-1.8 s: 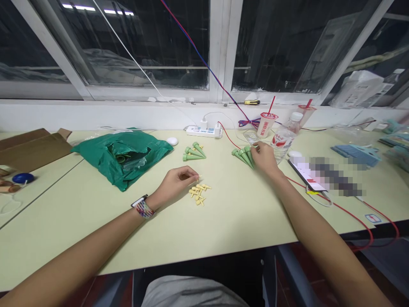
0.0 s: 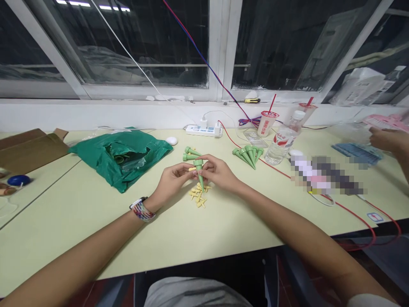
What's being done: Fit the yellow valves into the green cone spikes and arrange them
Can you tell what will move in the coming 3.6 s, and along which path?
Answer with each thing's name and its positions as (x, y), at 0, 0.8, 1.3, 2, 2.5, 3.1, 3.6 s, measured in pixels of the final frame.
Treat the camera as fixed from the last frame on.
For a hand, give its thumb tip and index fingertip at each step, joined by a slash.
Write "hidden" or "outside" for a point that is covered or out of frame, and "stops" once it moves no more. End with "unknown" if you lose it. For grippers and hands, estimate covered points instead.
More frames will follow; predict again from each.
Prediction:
green cone spike: (199, 172) (203, 171) (261, 149) (259, 151) (257, 151) stops
left hand: (200, 171)/(199, 170) (198, 172)/(197, 173) (201, 177)/(203, 178) (202, 180)/(204, 181) (202, 180)/(204, 185) (198, 175)/(201, 177) (193, 173)/(196, 175)
right hand: (197, 174)/(196, 163) (207, 169)/(203, 158) (259, 151)/(260, 144) (257, 153)/(259, 148) (261, 152)/(260, 149) (207, 161)/(204, 158) (194, 162)/(189, 158)

